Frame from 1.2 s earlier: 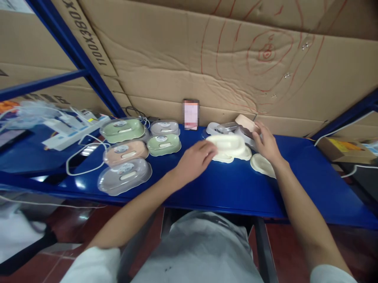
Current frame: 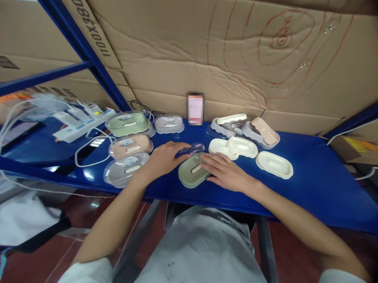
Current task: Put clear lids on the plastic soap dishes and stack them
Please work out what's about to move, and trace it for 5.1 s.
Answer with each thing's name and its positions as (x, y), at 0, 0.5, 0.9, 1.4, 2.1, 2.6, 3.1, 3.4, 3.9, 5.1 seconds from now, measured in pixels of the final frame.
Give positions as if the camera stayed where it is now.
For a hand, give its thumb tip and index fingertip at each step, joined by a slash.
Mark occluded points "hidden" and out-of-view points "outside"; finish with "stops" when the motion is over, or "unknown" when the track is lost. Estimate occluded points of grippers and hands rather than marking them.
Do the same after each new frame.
small clear lid: (191, 150) (239, 115) (238, 118) (236, 116) (236, 116) hidden hidden hidden hidden hidden
small green soap dish insert: (194, 170) (201, 175) (208, 161) (224, 139) (284, 133) (286, 136) stops
cream soap dish base: hidden hidden hidden (219, 164) (248, 158) (239, 157) stops
grey soap dish insert: (125, 170) (125, 170) (125, 170) (125, 170) (125, 170) (124, 170) (193, 178) (207, 184) (218, 175) (288, 160)
clear lid with sticker: (125, 165) (125, 165) (125, 165) (125, 165) (125, 165) (124, 166) (193, 174) (209, 146) (217, 146) (209, 145)
large pink soap dish insert: (131, 146) (131, 146) (131, 146) (131, 146) (131, 146) (131, 146) (131, 146) (131, 146) (131, 146) (145, 162)
clear lid with sticker: (129, 143) (129, 143) (129, 143) (129, 143) (129, 143) (129, 143) (129, 143) (129, 143) (129, 143) (145, 157)
left hand: (190, 154)/(191, 147) (229, 118)/(231, 111) (229, 120)/(237, 113) (210, 174)/(215, 161) (237, 167)/(239, 165) (166, 173)/(164, 158) (190, 189)/(194, 173) (203, 154)/(205, 144) (212, 150)/(217, 142) (146, 167)/(147, 159)
right hand: (208, 178)/(199, 164) (202, 192)/(199, 177) (211, 175)/(206, 166) (228, 151)/(226, 144) (288, 134)/(288, 130) (244, 181)/(240, 166) (203, 203)/(199, 182) (203, 206)/(199, 190) (218, 190)/(208, 179) (224, 194)/(216, 180)

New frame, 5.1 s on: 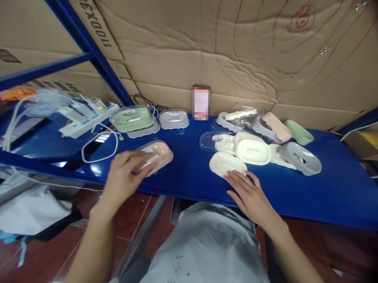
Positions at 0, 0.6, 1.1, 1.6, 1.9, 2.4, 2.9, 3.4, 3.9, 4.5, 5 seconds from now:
cream soap dish base: (227, 164) (247, 171) stops
large pink soap dish insert: (152, 158) (191, 182) (196, 183) (204, 173) (247, 165) (276, 168) (272, 167) stops
clear lid with sticker: (151, 153) (186, 146) (221, 138) stops
cream soap dish base: hidden hidden hidden (199, 190) (206, 179) (261, 146) stops
large green soap dish insert: (132, 119) (132, 119) (132, 119) (132, 119) (132, 119) (132, 119) (132, 119) (140, 122) (191, 176) (198, 172) (344, 176)
clear lid with sticker: (131, 114) (131, 114) (131, 114) (131, 114) (131, 114) (131, 114) (131, 114) (137, 116) (190, 166) (186, 151) (186, 151)
cream soap dish base: hidden hidden hidden hidden hidden hidden hidden hidden hidden (191, 189) (205, 178)
left hand: (153, 163)/(154, 155) (184, 147)/(186, 144) (220, 144)/(226, 142) (190, 189)/(190, 178) (203, 194)/(207, 188) (260, 158)/(258, 157) (188, 134)/(185, 121) (141, 130)/(136, 116) (183, 172)/(186, 165) (183, 183)/(181, 165) (203, 192)/(207, 186)
right hand: (232, 191)/(224, 177) (192, 197)/(187, 184) (197, 199)/(193, 187) (206, 183)/(202, 175) (244, 181)/(239, 170) (278, 179)/(287, 162) (271, 179)/(280, 162) (274, 186)/(282, 171) (199, 197)/(195, 180) (201, 189)/(198, 176) (343, 185)/(344, 178)

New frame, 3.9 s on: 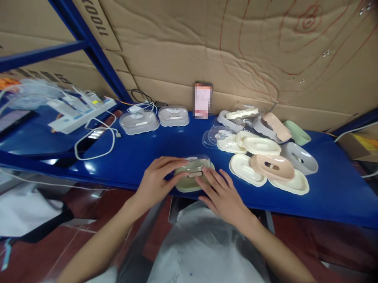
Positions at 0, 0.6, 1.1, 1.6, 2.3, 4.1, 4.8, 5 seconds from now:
large green soap dish insert: (194, 175) (202, 171) (339, 175) (331, 163) stops
clear lid with sticker: (193, 164) (187, 150) (187, 150) (187, 150) (187, 151) hidden (328, 144) (328, 144)
cream soap dish base: hidden (194, 187) (207, 177) (221, 183) (318, 151) (316, 147) stops
small grey soap dish insert: (174, 117) (174, 117) (174, 117) (174, 117) (174, 117) (174, 117) (180, 150) (189, 163)
small clear lid: (174, 113) (174, 113) (174, 113) (174, 113) (174, 113) (174, 113) (180, 144) (183, 146)
left hand: (185, 171)/(187, 163) (185, 182)/(184, 164) (205, 190)/(208, 185) (219, 201)/(221, 192) (180, 162)/(179, 152) (171, 129)/(168, 113) (174, 156)/(177, 143) (175, 158)/(180, 145)
right hand: (201, 196)/(197, 179) (203, 187)/(200, 175) (337, 183)/(338, 177) (280, 189)/(281, 169) (320, 160)/(323, 155) unknown

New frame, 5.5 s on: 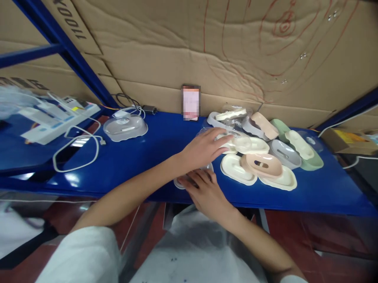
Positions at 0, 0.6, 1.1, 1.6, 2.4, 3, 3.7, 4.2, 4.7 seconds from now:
small grey soap dish insert: (188, 178) (196, 174) (292, 124) (275, 117) (277, 126) stops
small cream soap dish base: hidden hidden (200, 173) (200, 176) (255, 155) (259, 140) stops
grey soap dish insert: (126, 128) (126, 128) (126, 128) (126, 128) (126, 128) (126, 128) (169, 164) (177, 171) (183, 170)
clear lid with sticker: (124, 123) (124, 123) (124, 123) (124, 123) (124, 123) (124, 123) (168, 157) (146, 139) (147, 139)
left hand: (227, 149)/(234, 138) (218, 149)/(227, 138) (194, 192)/(200, 180) (193, 191)/(199, 184) (213, 189)/(219, 177) (173, 155)/(173, 143) (171, 166)/(174, 154) (159, 159)/(163, 147) (180, 184)/(175, 160)
right hand: (190, 188)/(179, 179) (194, 184)/(191, 174) (288, 138)/(286, 131) (275, 114)/(277, 116) (261, 176)/(256, 167) (261, 153)/(264, 136) (197, 195)/(190, 179) (179, 185)/(176, 178) (180, 180)/(180, 177)

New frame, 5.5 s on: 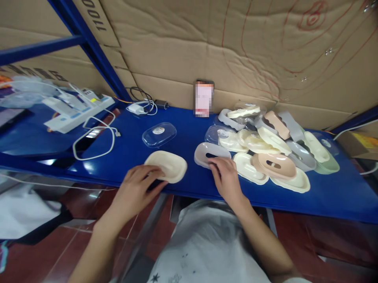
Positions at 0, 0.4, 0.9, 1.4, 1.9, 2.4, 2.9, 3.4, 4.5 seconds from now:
cream soap dish base: (251, 168) (251, 168) (250, 167) (239, 172) (233, 189) (229, 186) hidden hidden hidden
small clear lid: (222, 134) (222, 134) (222, 134) (222, 134) (222, 134) (222, 134) (222, 134) (218, 135) (228, 170)
grey soap dish insert: (212, 156) (205, 156) (206, 157) (203, 158) (230, 175) (233, 171) (230, 175) stops
cream soap dish base: (166, 167) (143, 151) stops
left hand: (165, 180)/(165, 176) (165, 170)/(169, 155) (200, 172)/(204, 160) (198, 171)/(202, 162) (224, 189)/(229, 180) (220, 188)/(226, 174) (217, 183)/(220, 179) (221, 146)/(220, 129) (220, 188)/(228, 168)
right hand: (213, 165)/(206, 161) (222, 180)/(212, 170) (238, 186)/(231, 177) (243, 187)/(239, 177) (240, 192)/(249, 171) (246, 190)/(242, 175) (239, 190)/(233, 177) (239, 190)/(234, 176) (240, 191)/(242, 170)

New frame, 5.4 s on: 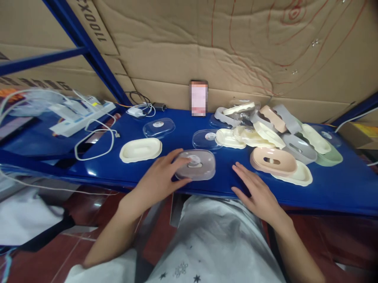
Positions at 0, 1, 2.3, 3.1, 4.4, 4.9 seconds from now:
large pink soap dish insert: (273, 161) (272, 160) (240, 166) (217, 172) (217, 171) (215, 169)
small clear lid: (195, 161) (180, 117) stops
grey soap dish insert: (195, 166) (180, 121) stops
clear lid with sticker: (159, 127) (159, 127) (159, 127) (159, 127) (222, 165) (216, 165)
cream soap dish base: (141, 149) (146, 148) (217, 177) hidden hidden hidden
left hand: (189, 177)/(190, 160) (159, 134)/(155, 119) (214, 188)/(220, 171) (194, 161)/(196, 150) (203, 181)/(209, 175) (205, 179)/(213, 164)
right hand: (235, 188)/(232, 167) (257, 173)/(260, 159) (238, 180)/(233, 171) (224, 190)/(217, 177) (226, 188)/(228, 169) (226, 188)/(224, 172)

